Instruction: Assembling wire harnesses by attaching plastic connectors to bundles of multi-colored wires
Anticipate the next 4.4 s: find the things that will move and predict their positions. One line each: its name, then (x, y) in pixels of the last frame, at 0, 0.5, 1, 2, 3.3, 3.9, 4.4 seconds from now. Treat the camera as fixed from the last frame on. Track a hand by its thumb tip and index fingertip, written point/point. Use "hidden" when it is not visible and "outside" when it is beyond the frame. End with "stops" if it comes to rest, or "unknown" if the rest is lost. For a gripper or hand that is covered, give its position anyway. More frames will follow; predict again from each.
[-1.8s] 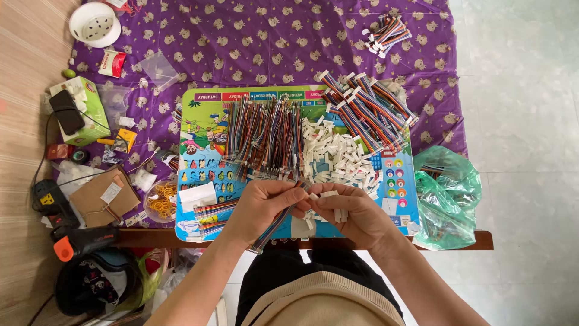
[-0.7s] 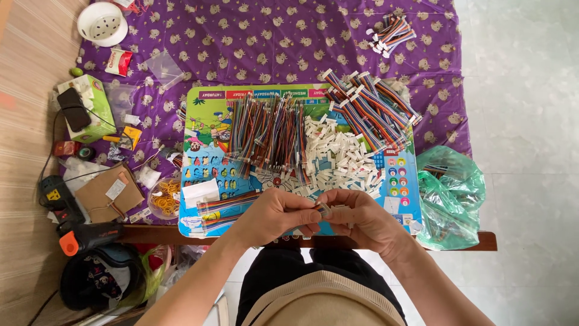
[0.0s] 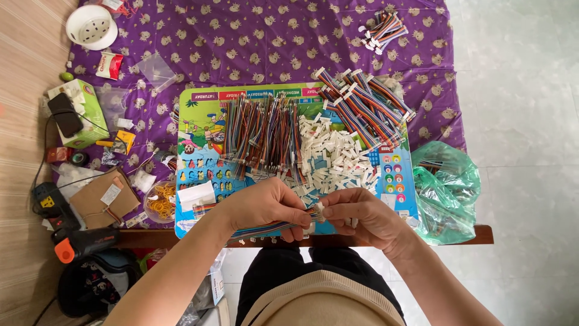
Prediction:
white plastic connector: (319, 211) (319, 209) (318, 205) (311, 214) (321, 204) (314, 202) (299, 212)
handful of white connectors: (351, 221) (352, 221) (348, 218) (339, 214) (347, 207) hidden hidden
left hand: (312, 223)/(312, 227) (311, 218)/(311, 222) (312, 218)/(313, 220) (307, 224)/(306, 230) (309, 209)/(308, 222) (308, 211)/(301, 219) (298, 220)/(285, 228)
right hand: (325, 216)/(320, 207) (325, 214)/(319, 208) (321, 210)/(317, 204) (314, 219)/(310, 215) (322, 212)/(320, 205) (315, 209)/(312, 202) (306, 213)/(306, 206)

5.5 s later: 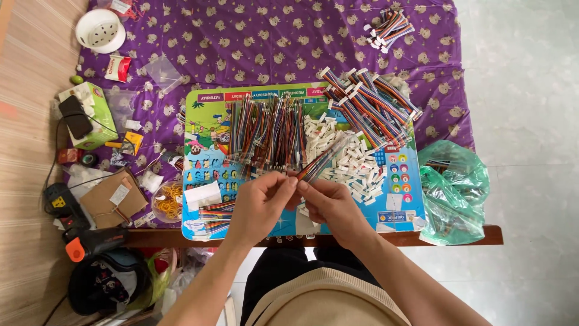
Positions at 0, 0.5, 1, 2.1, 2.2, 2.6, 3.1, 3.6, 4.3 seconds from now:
multi-colored wire bundle: (319, 161) (300, 148) (300, 179) (310, 221) (309, 224) (308, 223) (307, 224) (300, 216) (290, 228)
white plastic connector: hidden hidden hidden hidden hidden hidden hidden (326, 182) (325, 204)
handful of white connectors: hidden hidden hidden (348, 200) (350, 202) (349, 205) (348, 208) (347, 201) (343, 211)
left hand: (296, 182)/(301, 194) (327, 186)/(334, 179) (288, 143)/(298, 143) (332, 195)/(341, 194) (327, 194)/(337, 191) (324, 193)/(334, 190) (328, 198)/(337, 196) (321, 187)/(327, 190) (320, 212)/(324, 214)
right hand: (303, 184)/(299, 198) (315, 199)/(321, 210) (321, 222)/(323, 233) (331, 171)/(320, 178) (339, 170)/(321, 179) (340, 167)/(330, 187) (345, 164)/(324, 188) (348, 177)/(330, 164) (326, 206)/(320, 193)

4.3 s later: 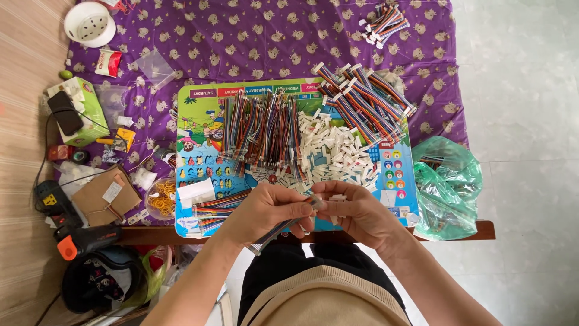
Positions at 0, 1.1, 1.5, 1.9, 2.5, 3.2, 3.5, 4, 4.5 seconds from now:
multi-colored wire bundle: (282, 226) (261, 253) (261, 247) (267, 238) (271, 228) (279, 204) (283, 199) (228, 202) (231, 207)
white plastic connector: (318, 201) (318, 213) (318, 214) (317, 210) (312, 209) (319, 198) (317, 194) hidden hidden
handful of white connectors: (337, 208) (347, 226) (348, 226) (352, 224) hidden hidden hidden hidden hidden
left hand: (312, 209)/(317, 212) (309, 225)/(309, 229) (309, 225)/(309, 228) (309, 223)/(312, 224) (310, 218)/(309, 227) (311, 206)/(309, 226) (310, 203)/(304, 212) (256, 192)/(253, 197) (260, 164)/(254, 177)
right hand: (320, 204)/(313, 190) (328, 216)/(319, 211) (328, 216)/(320, 211) (321, 214)/(316, 208) (313, 212)/(311, 207) (320, 207)/(318, 199) (317, 201)/(315, 194) (348, 181)/(342, 181) (329, 183)/(321, 183)

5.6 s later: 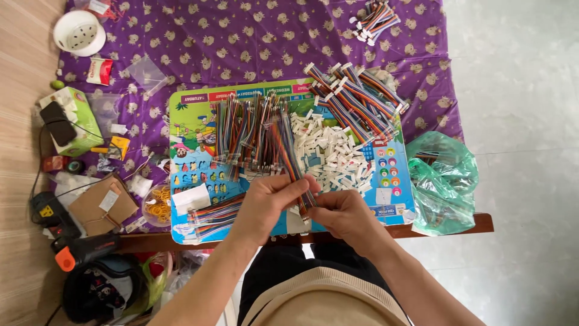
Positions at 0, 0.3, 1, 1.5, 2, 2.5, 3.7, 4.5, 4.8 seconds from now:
multi-colored wire bundle: (289, 163) (286, 185) (298, 228) (288, 236) (283, 227) (293, 238) (267, 222) (264, 222) (262, 224)
white plastic connector: hidden hidden hidden hidden (313, 193) (321, 200) (320, 200) (318, 204) (317, 206)
left hand: (310, 181)/(317, 179) (271, 143)/(282, 140) (319, 198)/(321, 212) (318, 199)/(321, 210) (310, 207)/(316, 210) (321, 217)/(325, 221) (309, 214)/(311, 219) (308, 217)/(306, 222) (307, 219)/(307, 223)
right hand: (309, 213)/(304, 213) (310, 233)/(302, 235) (319, 184)/(307, 180) (316, 184)/(310, 184) (329, 190)/(318, 175) (321, 207)/(310, 186) (326, 204)/(321, 198) (322, 207)/(318, 201) (322, 210)/(317, 203)

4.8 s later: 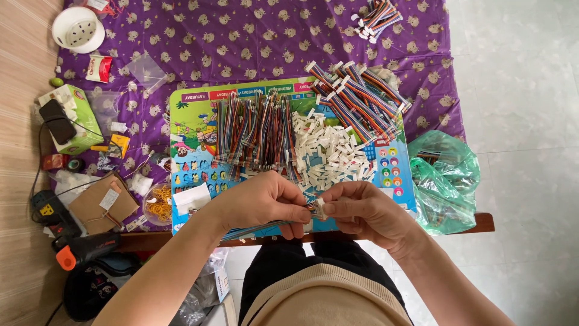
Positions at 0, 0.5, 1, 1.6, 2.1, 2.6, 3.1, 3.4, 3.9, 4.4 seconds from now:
multi-colored wire bundle: (266, 226) (265, 228) (266, 225) (270, 220) (272, 218) (282, 225) (273, 241) (273, 242) (273, 243) (242, 230)
white plastic connector: (320, 207) (319, 208) (315, 204) (316, 202) (315, 198) (319, 202) (322, 208) (322, 209) (318, 209) (281, 208)
left hand: (311, 221)/(311, 225) (310, 221)/(311, 226) (309, 214)/(308, 224) (311, 210)/(310, 227) (309, 208)/(306, 217) (304, 201)/(299, 210) (308, 206)/(303, 213) (305, 207)/(302, 215) (306, 208)/(300, 218) (272, 207)/(269, 215)
right hand: (325, 211)/(321, 204) (322, 212)/(319, 206) (314, 209)/(311, 205) (317, 208)/(315, 204) (315, 204)/(313, 198) (322, 209)/(318, 203) (324, 216)/(318, 209) (323, 217)/(318, 209) (319, 217)/(314, 210) (315, 203)/(307, 207)

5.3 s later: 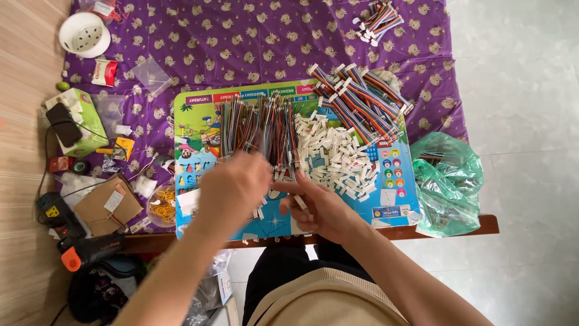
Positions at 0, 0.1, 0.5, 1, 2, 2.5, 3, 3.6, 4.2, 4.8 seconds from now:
multi-colored wire bundle: (265, 145) (285, 158) (300, 164) (288, 192) (293, 237) (287, 224) (288, 233) (271, 233) (261, 232) (260, 233)
white plastic connector: hidden hidden hidden hidden hidden hidden (321, 198) (314, 210) (318, 217) (319, 219)
left hand: (264, 177)/(259, 174) (299, 199)/(290, 195) (312, 195)/(321, 195) (294, 157)/(307, 169) (329, 212)/(333, 211) (318, 196)/(324, 204) (313, 209)/(323, 210) (309, 219)/(314, 224) (307, 230)/(305, 235) (305, 232)/(306, 239)
right hand: (299, 172)/(272, 186) (295, 178)/(289, 196) (309, 208)/(305, 212) (312, 213)/(306, 222) (317, 178)/(309, 193) (340, 174)/(322, 168) (323, 207)/(312, 190) (318, 216)/(308, 204) (326, 222)/(318, 212) (328, 223)/(317, 211)

